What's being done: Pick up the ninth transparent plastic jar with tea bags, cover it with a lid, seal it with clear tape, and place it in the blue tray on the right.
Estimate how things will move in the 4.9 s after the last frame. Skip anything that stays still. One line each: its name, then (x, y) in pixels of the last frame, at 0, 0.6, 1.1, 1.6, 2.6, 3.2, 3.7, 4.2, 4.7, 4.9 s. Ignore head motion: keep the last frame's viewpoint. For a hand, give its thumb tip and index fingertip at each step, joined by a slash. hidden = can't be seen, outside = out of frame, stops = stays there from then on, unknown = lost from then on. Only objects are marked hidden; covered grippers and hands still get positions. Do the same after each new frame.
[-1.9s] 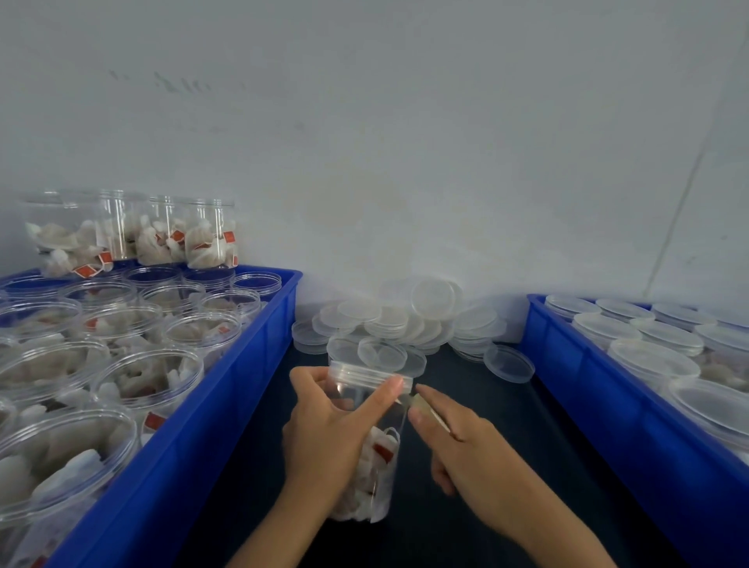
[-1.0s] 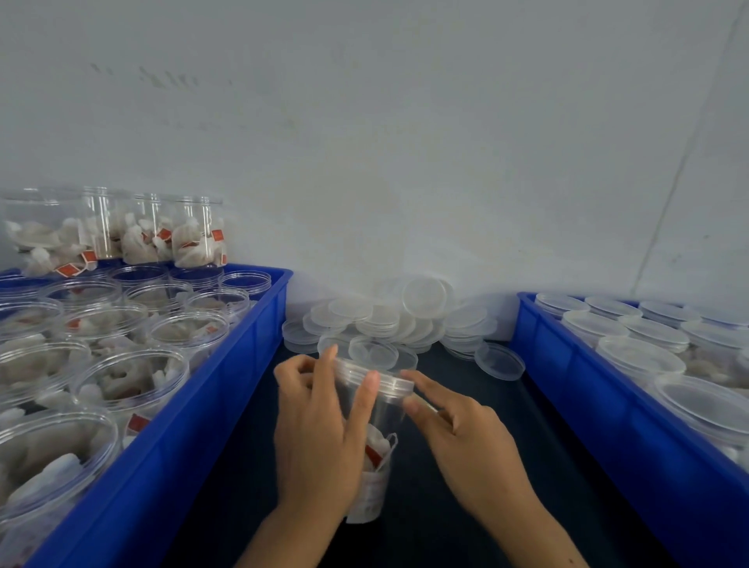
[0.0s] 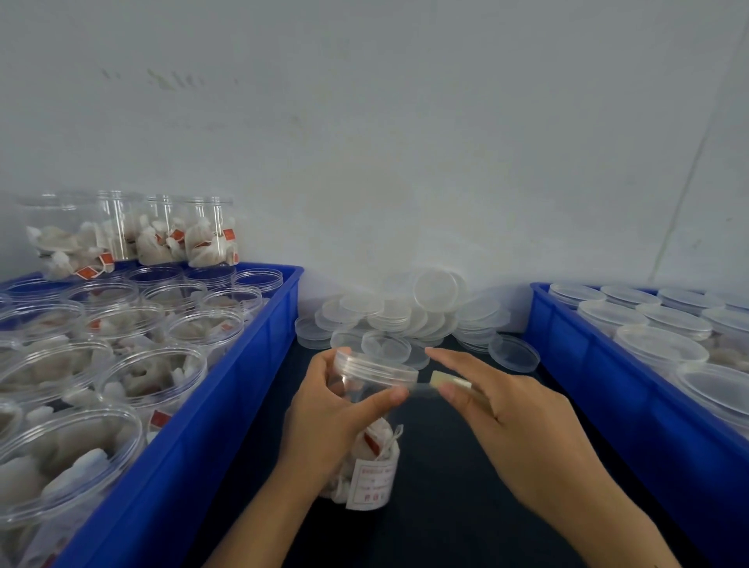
roll of clear tape: (462, 388) (460, 394) (442, 403) (429, 410) (423, 395) (448, 387) (441, 393) (438, 402) (446, 402) (449, 399)
left hand: (413, 401)/(363, 350) (413, 401)/(359, 350) (399, 404)/(358, 350) (395, 409)/(360, 349) (412, 400)/(362, 347) (397, 408)/(381, 368) (385, 401)/(361, 359) (416, 377)/(352, 338) (411, 391)/(358, 346) (406, 395)/(362, 349)
right hand: (439, 377)/(425, 323) (426, 384)/(413, 388) (428, 379)/(408, 366) (412, 378)/(404, 331) (413, 388)/(405, 337) (422, 384)/(418, 338) (409, 383)/(398, 354) (424, 386)/(410, 351) (420, 387)/(413, 352) (423, 391)/(417, 372)

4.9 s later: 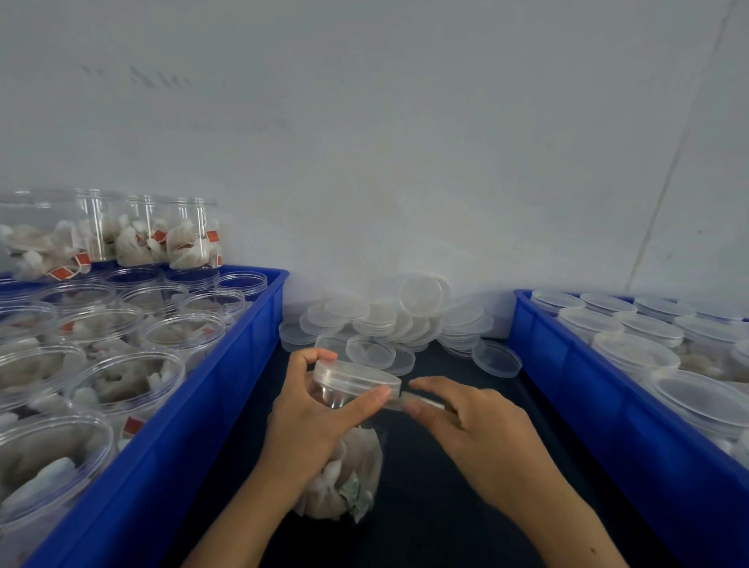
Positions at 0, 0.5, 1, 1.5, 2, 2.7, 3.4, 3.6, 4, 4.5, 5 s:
lidded clear jar of tea bags: (345, 443) (345, 450) (347, 437) (335, 435) (338, 441) (351, 433) (344, 442) (349, 442) (348, 443) (355, 453) (358, 457)
roll of clear tape: (431, 405) (419, 426) (414, 423) (415, 410) (412, 404) (413, 411) (417, 399) (418, 401) (416, 398) (414, 395) (440, 396)
left hand: (388, 401)/(346, 354) (374, 414)/(351, 360) (410, 403)/(352, 335) (378, 400)/(346, 362) (359, 409)/(356, 371) (356, 372)/(348, 326) (386, 423)/(343, 366) (382, 430)/(348, 371) (382, 435)/(350, 368) (408, 428)/(406, 361) (421, 417)/(401, 369)
right hand: (405, 397)/(400, 378) (391, 403)/(384, 357) (401, 394)/(392, 356) (388, 394)/(394, 346) (393, 391)/(392, 375) (395, 391)/(395, 344) (395, 392)/(399, 356) (396, 393)/(388, 367) (401, 403)/(375, 363) (404, 409)/(395, 348) (411, 399)/(423, 420)

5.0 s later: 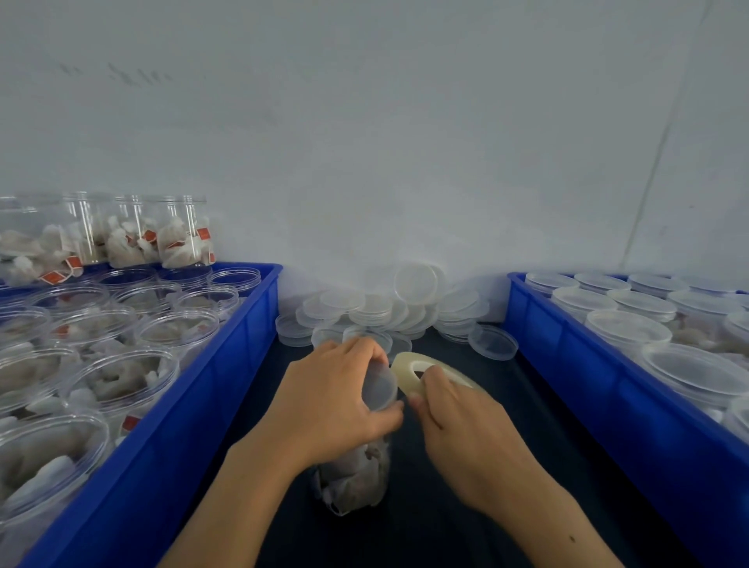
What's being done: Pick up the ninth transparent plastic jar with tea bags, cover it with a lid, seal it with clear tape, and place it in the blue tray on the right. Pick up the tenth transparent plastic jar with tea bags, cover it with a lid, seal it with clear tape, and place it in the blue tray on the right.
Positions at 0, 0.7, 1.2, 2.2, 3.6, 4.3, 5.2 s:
lidded clear jar of tea bags: (353, 443) (354, 446) (386, 465) (384, 464) (553, 281) (733, 295) (700, 353)
roll of clear tape: (433, 379) (423, 370) (440, 365) (443, 422) stops
left hand: (414, 401)/(394, 355) (417, 399)/(396, 351) (451, 427)/(435, 374) (482, 462)/(441, 387) (597, 294)/(508, 224) outside/(688, 248) (686, 335)/(660, 333)
right hand: (404, 384)/(417, 403) (403, 381)/(408, 394) (430, 364)/(434, 387) (419, 413)/(404, 370) (550, 286)/(568, 215) (722, 289)/outside (680, 353)/(697, 327)

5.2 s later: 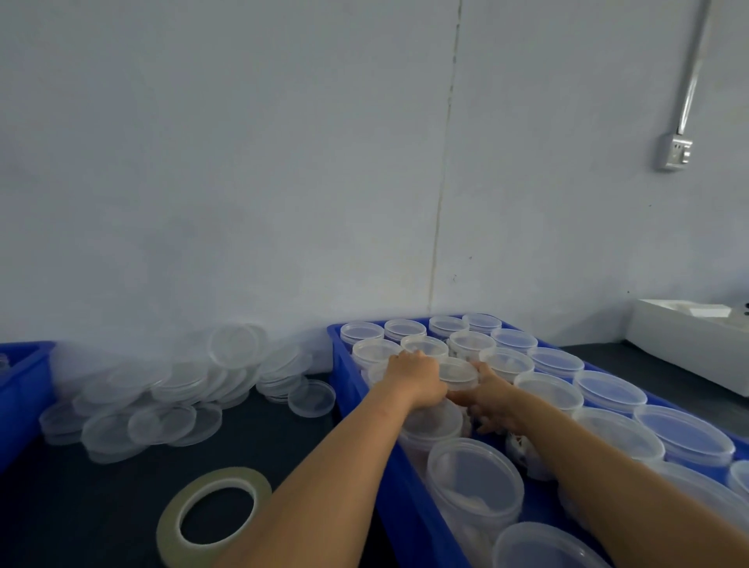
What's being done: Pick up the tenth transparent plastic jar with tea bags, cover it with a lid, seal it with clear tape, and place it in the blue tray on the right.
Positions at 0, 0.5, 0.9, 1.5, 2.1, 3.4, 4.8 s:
lidded clear jar of tea bags: (455, 389) (417, 361) hidden hidden hidden hidden hidden
clear jar of tea bags: outside outside outside outside outside (98, 455) (86, 474)
left hand: (439, 377)/(428, 375) (377, 372)/(370, 363) (173, 390)/(186, 383) outside outside (150, 477)/(77, 471) (129, 515)/(75, 473)
right hand: (438, 393)/(457, 365) (442, 364)/(421, 337) (200, 392)/(174, 375) outside outside (95, 508)/(132, 439) (171, 398)/(192, 390)

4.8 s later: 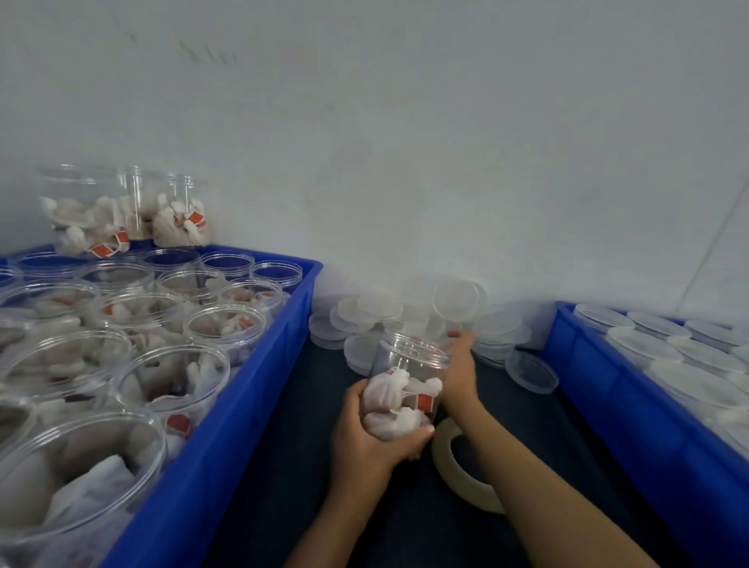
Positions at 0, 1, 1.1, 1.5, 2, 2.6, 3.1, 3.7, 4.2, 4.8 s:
clear jar of tea bags: (404, 386) (384, 382) (383, 393) (397, 410) (415, 426) (420, 423) (425, 421) (427, 422) (428, 423) (415, 419)
translucent round plastic lid: hidden (458, 409) (460, 410) (468, 394) (468, 386) (474, 382) (478, 382) (470, 373) (475, 378) (467, 383)
left hand: (434, 434)/(390, 382) (361, 382)/(356, 370) (351, 385)/(369, 371) (376, 396)/(369, 384) (387, 406)/(397, 404) unknown
right hand: (427, 337)/(440, 334) (443, 428)/(503, 373) (446, 431)/(504, 371) (463, 381)/(478, 338) (462, 362)/(435, 337) (459, 375)/(425, 341) (464, 348)/(431, 339) (453, 363)/(421, 332) (455, 353)/(430, 329) (449, 354)/(418, 350)

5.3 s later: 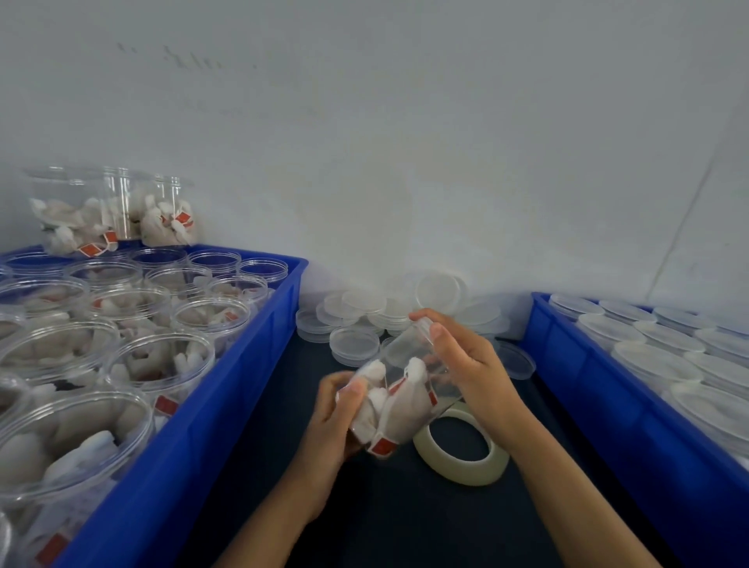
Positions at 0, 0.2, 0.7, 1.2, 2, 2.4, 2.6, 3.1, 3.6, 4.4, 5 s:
roll of clear tape: (461, 444) (461, 444) (458, 443) (462, 419) (455, 430) (448, 443) (447, 443) (463, 453) (466, 451) (491, 456) (481, 469)
clear jar of tea bags: (401, 390) (401, 409) (359, 388) (361, 394) stops
translucent round plastic lid: (442, 351) (417, 359) (360, 354) stops
left hand: (374, 378)/(370, 371) (427, 466)/(381, 363) (394, 437)/(343, 376) (401, 404)/(388, 377) (425, 450)/(433, 436) (426, 440)/(432, 395) (419, 432)/(427, 397) (422, 431)/(428, 430) (425, 432)/(420, 453) (442, 427)/(420, 435) (430, 432)/(425, 449)
right hand: (425, 322)/(403, 318) (396, 350)/(392, 325) (436, 460)/(427, 415) (472, 445)/(468, 448) (438, 454)/(438, 458) (450, 455)/(426, 441) (458, 458)/(442, 457) (490, 435)/(464, 458) (499, 423)/(475, 458) (512, 419)/(473, 444) (491, 444)/(473, 469)

